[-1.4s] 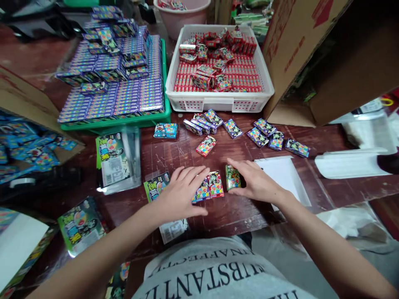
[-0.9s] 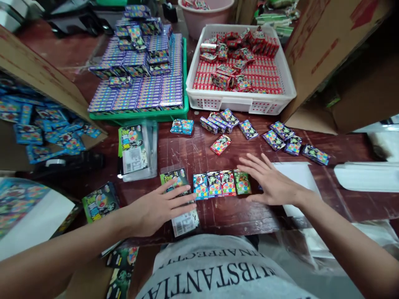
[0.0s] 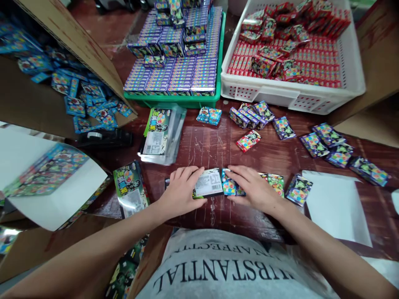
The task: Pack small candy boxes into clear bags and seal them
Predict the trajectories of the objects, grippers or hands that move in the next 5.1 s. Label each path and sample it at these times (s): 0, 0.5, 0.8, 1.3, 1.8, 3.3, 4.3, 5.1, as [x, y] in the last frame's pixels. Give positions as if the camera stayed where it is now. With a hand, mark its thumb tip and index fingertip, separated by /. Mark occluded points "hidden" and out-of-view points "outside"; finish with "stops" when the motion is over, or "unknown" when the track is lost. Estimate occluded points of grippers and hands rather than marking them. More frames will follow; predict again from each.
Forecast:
clear bag with green printed header and barcode label: [195, 184] [200, 182] [204, 184] [209, 184] [211, 185] [220, 185] [222, 180] [235, 194]
purple candy box: [241, 186] [240, 186] [235, 187] [233, 183] hidden hidden hidden hidden
red candy box: [262, 179] [255, 187] [251, 186] [247, 182] [242, 186] hidden hidden hidden
green candy box: [276, 184] [276, 184] [276, 184] [276, 184] hidden [266, 191] [255, 178] hidden
left hand: [203, 199]/[205, 170] [206, 198]/[211, 169] [209, 199]/[216, 171] [212, 199]/[218, 171] [215, 200]/[223, 173] [222, 200]/[230, 169] [228, 196]/[226, 165] [225, 165]/[225, 163]
right hand: [231, 195]/[227, 171] [243, 207]/[237, 170] [242, 198]/[232, 174] [249, 205]/[243, 165] [246, 200]/[239, 175] [263, 201]/[251, 176] [249, 196]/[247, 163] [249, 174]/[247, 168]

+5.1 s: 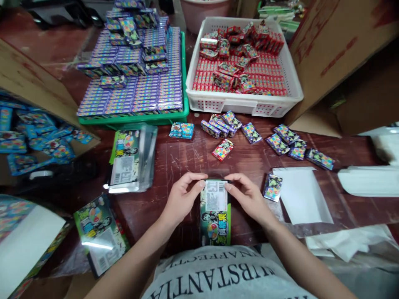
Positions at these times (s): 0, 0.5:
left hand: [202, 182]/[203, 179] [212, 180]/[209, 181]

